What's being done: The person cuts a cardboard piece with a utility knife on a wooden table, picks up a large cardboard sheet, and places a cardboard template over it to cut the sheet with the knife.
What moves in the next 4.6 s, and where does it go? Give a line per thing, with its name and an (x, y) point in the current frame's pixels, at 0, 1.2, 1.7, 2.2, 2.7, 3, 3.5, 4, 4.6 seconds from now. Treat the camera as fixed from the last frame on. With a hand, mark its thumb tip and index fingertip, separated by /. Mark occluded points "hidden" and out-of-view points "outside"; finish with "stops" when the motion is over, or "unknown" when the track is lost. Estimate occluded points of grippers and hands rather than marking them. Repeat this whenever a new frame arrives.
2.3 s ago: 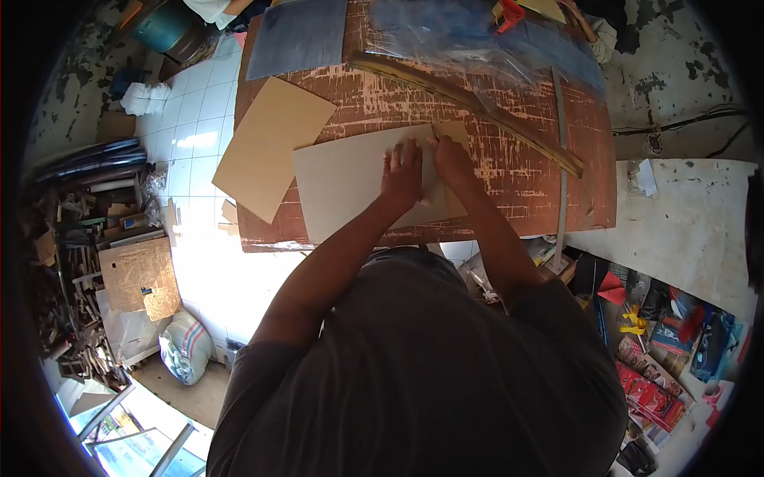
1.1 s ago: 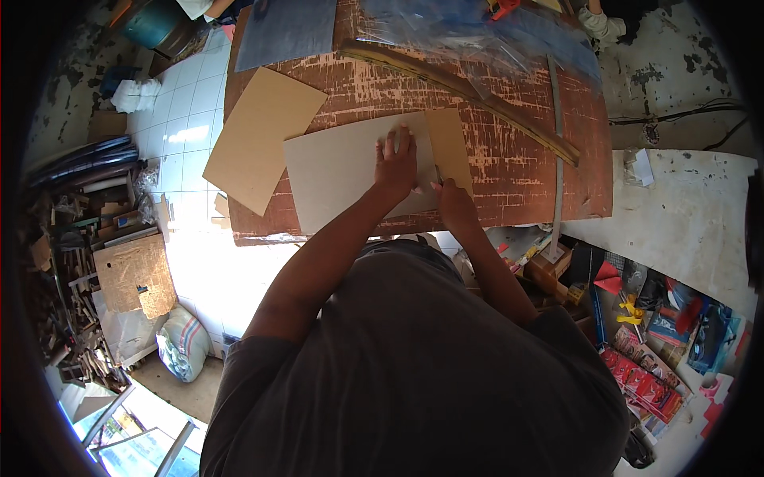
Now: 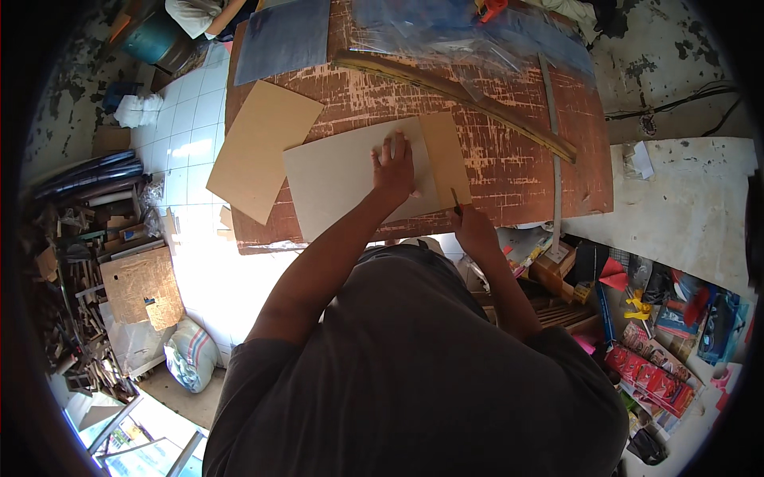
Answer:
red utility knife: (457, 205) (434, 165) (450, 236) (427, 132) (425, 134) (427, 146) (455, 243) (427, 130) (438, 189)
right hand: (452, 213)/(461, 217) (434, 171)/(443, 173) (455, 249)/(462, 246) (431, 142)/(439, 143) (430, 144)/(436, 142) (433, 158)/(437, 157) (457, 248)/(464, 247) (430, 139)/(438, 139) (443, 201)/(448, 199)

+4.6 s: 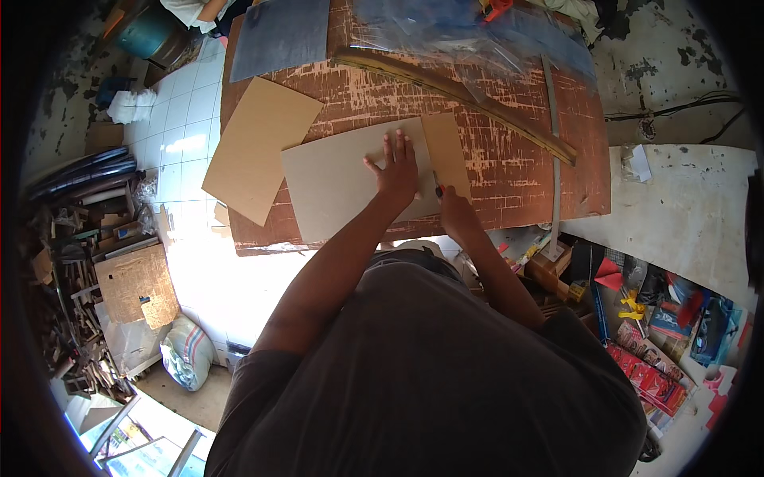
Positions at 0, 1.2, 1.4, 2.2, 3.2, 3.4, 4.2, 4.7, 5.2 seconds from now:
red utility knife: (438, 190) (426, 139) (433, 170) (474, 168) (492, 164) (496, 168) (494, 171) (514, 170) (506, 152)
narrow brown cardboard strip: (445, 157) (445, 157) (445, 157) (445, 157) (489, 175) (491, 178) (474, 173) (488, 166) (480, 155)
left hand: (416, 198)/(405, 139) (416, 198)/(405, 139) (415, 197)/(405, 139) (412, 195)/(401, 136) (411, 195)/(401, 135) (411, 195)/(402, 135) (411, 196)/(401, 135) (369, 191)/(365, 171) (306, 218)/(294, 211)
right hand: (443, 202)/(447, 200) (432, 149)/(436, 147) (439, 179)/(443, 178) (464, 171)/(470, 172) (476, 171)/(481, 165) (481, 175)/(485, 171) (479, 174)/(484, 173) (503, 173)/(514, 171) (500, 159)/(513, 151)

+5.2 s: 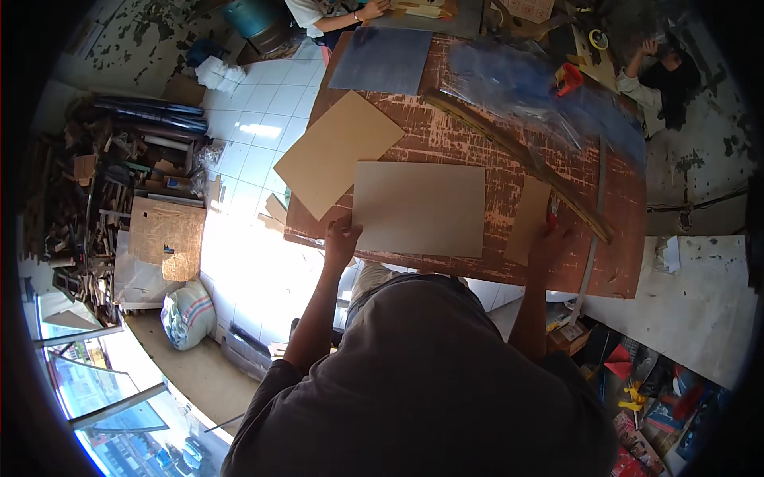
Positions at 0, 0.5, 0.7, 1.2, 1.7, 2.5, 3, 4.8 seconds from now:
grey cardboard template: (419, 210) (423, 210) (428, 216) (353, 167) (376, 173) (471, 214) (478, 205) (464, 208)
red utility knife: (552, 217) (553, 237) stops
brown cut cardboard panels: (334, 151) (334, 151) (334, 151) (334, 151) (334, 151) (338, 156) (324, 159) (302, 369)
left hand: (359, 227)/(350, 218) (361, 227)/(353, 224) (365, 239)/(355, 232) (317, 220)/(306, 217) (328, 221)/(328, 217) (296, 183)/(299, 189) (300, 178)/(299, 180) (293, 333)/(296, 333)
right hand: (545, 224)/(557, 219) (481, 217)/(491, 214) (484, 213)/(497, 207) (405, 131)/(414, 124) (431, 137)/(439, 133) (465, 147)/(466, 142) (436, 135)/(435, 131) (493, 187)/(494, 184)

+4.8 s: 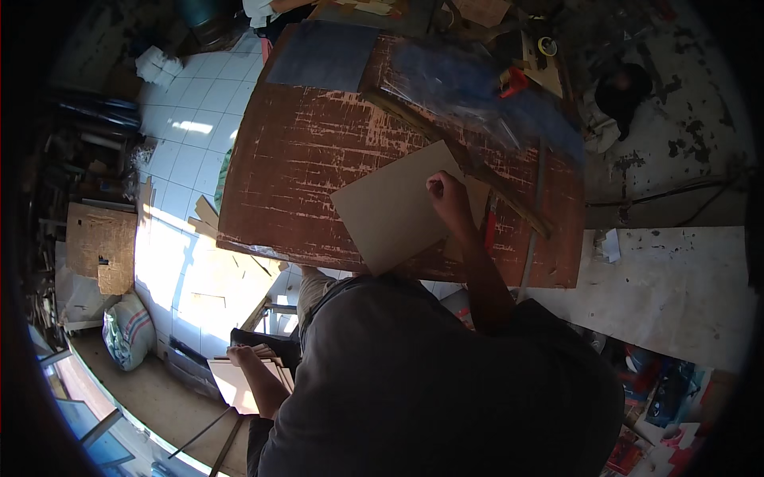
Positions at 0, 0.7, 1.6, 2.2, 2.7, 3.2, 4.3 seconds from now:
grey cardboard template: (400, 207) (404, 205) (404, 206) (408, 198) (412, 195) (407, 203) (388, 211)
narrow brown cardboard strip: (474, 209) (474, 209) (476, 206) (514, 159) (170, 268) hidden hidden
left hand: (234, 344)/(237, 344) (231, 226)/(232, 221) (355, 241)/(357, 234) (356, 227)/(361, 225) (335, 238)/(335, 224) (341, 242)/(342, 232) (335, 244)/(336, 231)
right hand: (431, 187)/(432, 184) (484, 232)/(491, 236) (451, 237)/(479, 225) (532, 182)/(545, 165) (276, 241)/(272, 218) (381, 221)/(380, 213) (464, 209)/(465, 207)

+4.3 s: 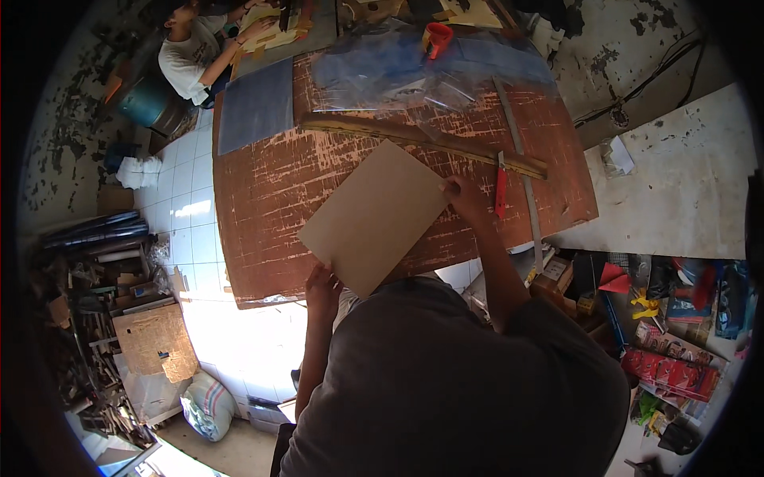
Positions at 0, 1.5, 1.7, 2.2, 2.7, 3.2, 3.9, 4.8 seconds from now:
grey cardboard template: (374, 218) (528, 134) stops
red utility knife: (501, 190) (499, 191) (496, 190) (515, 141) hidden hidden hidden hidden
large brown cardboard sheet: hidden hidden hidden hidden hidden (443, 448) (443, 448) (451, 425)
left hand: (332, 270)/(331, 258) (353, 263)/(356, 252) (358, 260)/(362, 248) (358, 267)/(359, 255) (342, 272)/(343, 259) (304, 305)/(302, 291) (385, 453)/(385, 449) (457, 420)/(461, 421)
right hand: (441, 186)/(444, 184) (501, 183)/(511, 187) (485, 194)/(499, 186) (515, 147)/(522, 145) (493, 129)/(504, 122) (333, 225)/(320, 217) (322, 252)/(302, 234) (320, 241)/(301, 226)

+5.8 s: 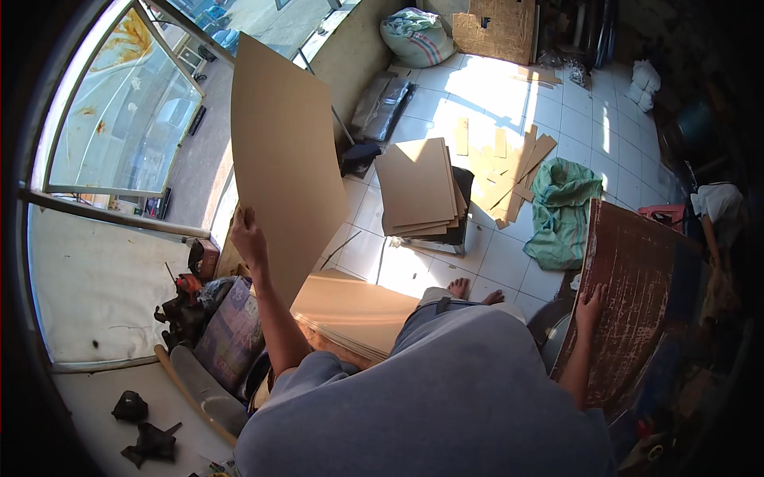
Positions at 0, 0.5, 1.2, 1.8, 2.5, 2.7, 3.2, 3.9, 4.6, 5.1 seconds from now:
large brown cardboard sheet: (284, 167) (294, 27) (536, 30) (692, 200) (653, 308) (636, 326) (625, 342) (625, 333) (622, 326) (620, 321)
left hand: (249, 209)/(247, 207) (216, 139)/(208, 129) (269, 48)/(277, 35) (333, 33)/(350, 14) (615, 136)/(607, 141) (619, 178)/(609, 176) (615, 200)/(614, 187) (586, 196)/(589, 174) (573, 213)/(569, 201) (571, 202)/(566, 199)
right hand: (585, 294)/(601, 284) (599, 284)/(610, 275) (642, 292)/(646, 287) (646, 332)/(646, 316) (595, 416)/(588, 411) (579, 426)/(571, 421) (568, 423)/(558, 421) (563, 415)/(565, 424) (564, 386)/(570, 405) (562, 386)/(568, 404)

